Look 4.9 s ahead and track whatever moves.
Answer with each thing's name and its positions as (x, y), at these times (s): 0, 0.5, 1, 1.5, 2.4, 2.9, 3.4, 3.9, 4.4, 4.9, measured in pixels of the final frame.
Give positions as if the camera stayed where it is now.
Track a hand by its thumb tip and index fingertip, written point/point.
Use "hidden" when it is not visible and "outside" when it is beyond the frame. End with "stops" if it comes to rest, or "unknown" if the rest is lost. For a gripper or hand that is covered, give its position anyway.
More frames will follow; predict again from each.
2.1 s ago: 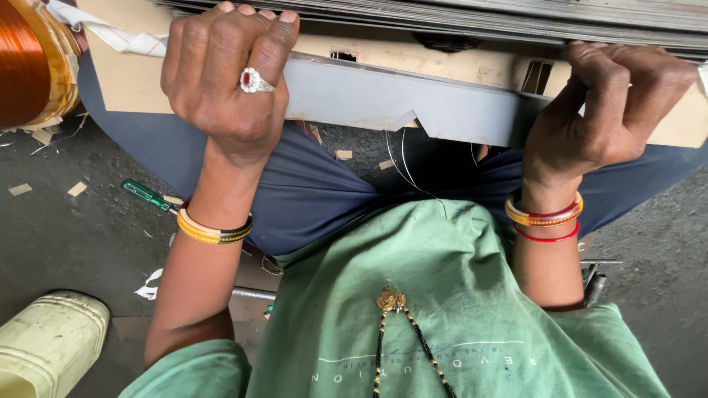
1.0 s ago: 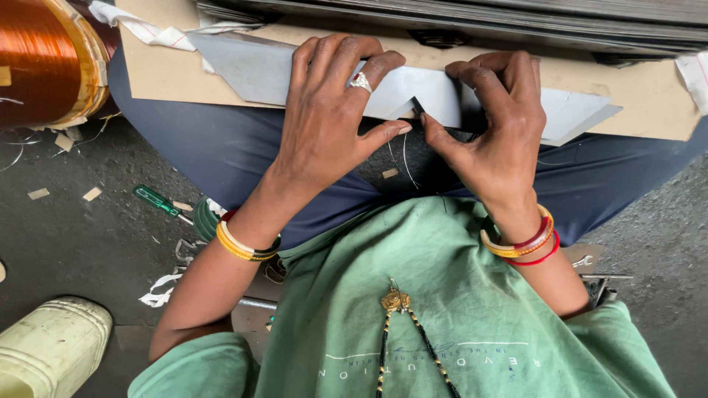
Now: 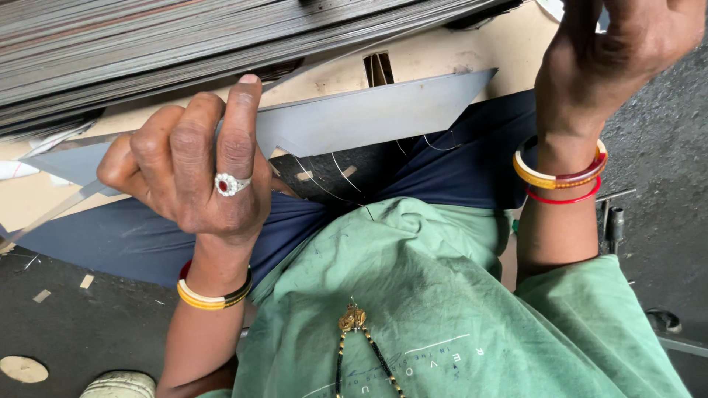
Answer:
grey notched steel strip: (268, 86) (254, 113) (267, 135) (284, 107) (311, 66) (297, 65) (294, 55) (256, 53) (251, 53) hidden
left hand: (247, 94)/(250, 78) (235, 128)/(222, 120) (234, 165)/(222, 154) (247, 130)/(246, 122) (284, 79)/(291, 66) (278, 56)/(276, 56) (274, 52)/(272, 56) (178, 71)/(169, 60) (160, 70)/(155, 86) (298, 141)/(259, 86)
right hand: (582, 1)/outside (462, 70)/(503, 17) (424, 80)/(440, 39) (513, 50)/(589, 13) outside/(606, 2) outside (596, 2)/outside (549, 3)/outside outside/(515, 18) (384, 107)/(384, 65)

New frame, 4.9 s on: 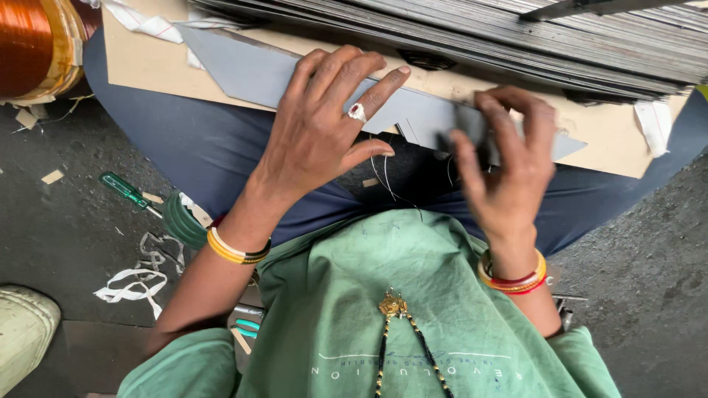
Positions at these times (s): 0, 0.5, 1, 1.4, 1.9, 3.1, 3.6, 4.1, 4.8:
grey notched steel strip: (400, 107) (405, 105) (390, 104) (353, 50) (378, 27) (401, 29) (404, 32) (408, 38) hidden
left hand: (383, 133)/(391, 72) (394, 130)/(391, 78) (334, 83)/(348, 67) outside/(161, 27) unknown
right hand: (467, 138)/(490, 105) (420, 123)/(447, 94) (449, 115)/(463, 117) (467, 99)/(460, 95) (487, 74)/(480, 68) (509, 68)/(514, 60) (498, 58)/(503, 62) (508, 73)/(509, 69) (490, 99)/(493, 75)

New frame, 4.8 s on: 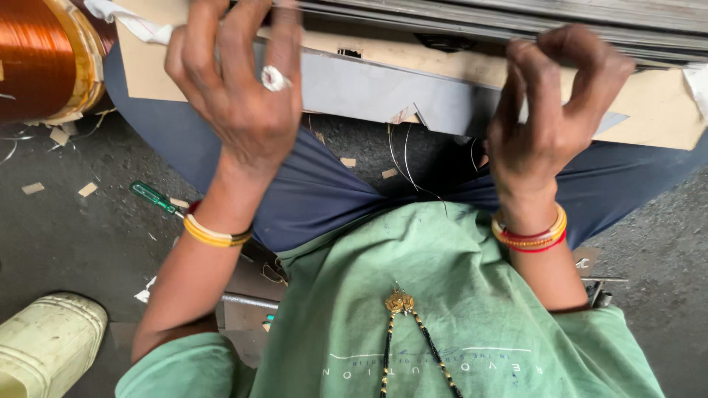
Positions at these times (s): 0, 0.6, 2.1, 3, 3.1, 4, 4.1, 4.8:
grey notched steel strip: (416, 91) (415, 89) (429, 66) (442, 111) (467, 108) (457, 41) (442, 35) (435, 28)
left hand: (301, 23)/outside (401, 125)/(400, 66) (404, 108)/(410, 29) (392, 98)/(441, 93) (415, 91)/(469, 87) (431, 26)/(448, 22) (422, 20)/(436, 15) (385, 21)/(389, 8)
right hand: (511, 78)/(513, 51) (429, 134)/(457, 80) (405, 145)/(413, 122) (650, 138)/(658, 103) (692, 119)/(705, 95) outside (706, 75)/outside (677, 68)/(671, 55)

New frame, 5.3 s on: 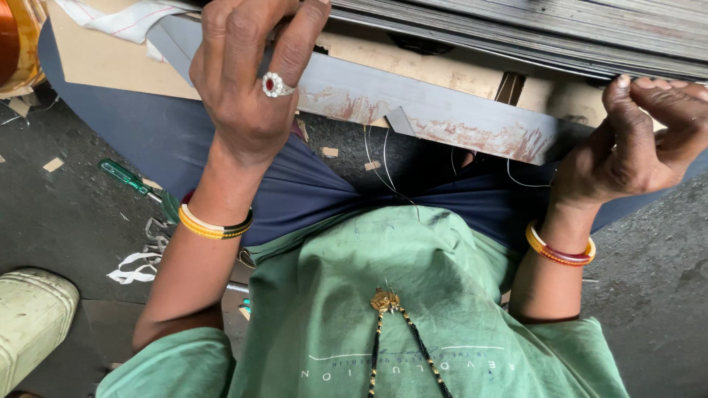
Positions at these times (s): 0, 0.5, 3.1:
rust-stained notched steel strip: (398, 97) (398, 97) outside
left hand: (306, 24)/(321, 0) (313, 28)/(316, 3) outside/(67, 11)
right hand: (611, 87)/(605, 86) (600, 87)/(594, 83) (455, 80)/(444, 56)

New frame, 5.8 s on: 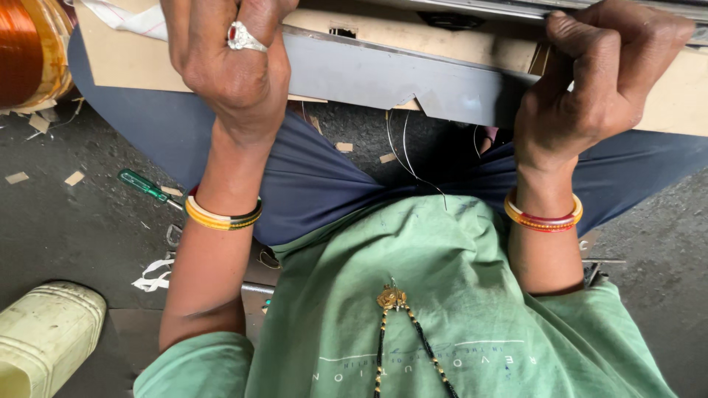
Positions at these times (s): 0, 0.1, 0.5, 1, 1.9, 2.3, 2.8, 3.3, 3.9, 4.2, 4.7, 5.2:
grey notched steel strip: (417, 82) (417, 82) (417, 82) (415, 76) (431, 85) (430, 82) (420, 84) (446, 102) (486, 95) (516, 51) (490, 81) (494, 55)
left hand: outside outside outside (388, 118)/(388, 56) (404, 126)/(408, 48) (416, 110)/(417, 54) (408, 118)/(409, 63) (413, 105)/(437, 85) (424, 87)/(438, 82) (437, 49)/(459, 41) (437, 84)/(454, 81) (437, 60)/(458, 54)
right hand: (546, 17)/(557, 36) (546, 26)/(558, 41) (552, 18)/(555, 45) (420, 117)/(449, 64) (444, 136)/(479, 52) (444, 107)/(461, 62) (432, 110)/(452, 69) (453, 110)/(478, 90) (678, 97)/(700, 85) outside outside outside

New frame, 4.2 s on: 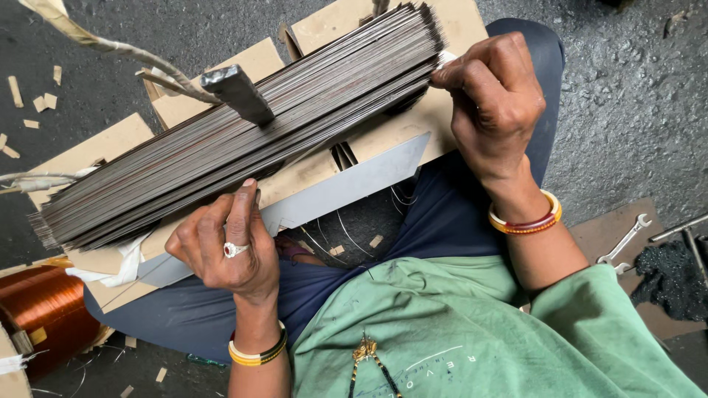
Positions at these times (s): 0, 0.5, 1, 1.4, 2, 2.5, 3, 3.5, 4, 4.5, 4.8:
grey notched steel strip: (285, 168) (296, 187) (288, 172) (290, 174) (267, 171) (264, 166) (268, 164) (258, 167) (253, 166) (250, 166) hidden
left hand: (256, 188)/(251, 183) (277, 204)/(276, 200) (274, 188)/(270, 184) (276, 191)/(275, 184) (252, 180)/(250, 178) (236, 171)/(231, 177) (242, 170)/(234, 177) (212, 186)/(204, 184) (205, 188)/(198, 195) (208, 187)/(195, 190) (289, 230)/(248, 200)
right hand: (453, 78)/(448, 81) (451, 65)/(453, 76) (451, 63)/(455, 76) (456, 66)/(461, 75) (475, 79)/(451, 69) (470, 75)/(449, 79) (482, 83)/(448, 77) (449, 101)/(408, 82) (424, 93)/(403, 90) (418, 105)/(394, 98) (312, 207)/(299, 179)

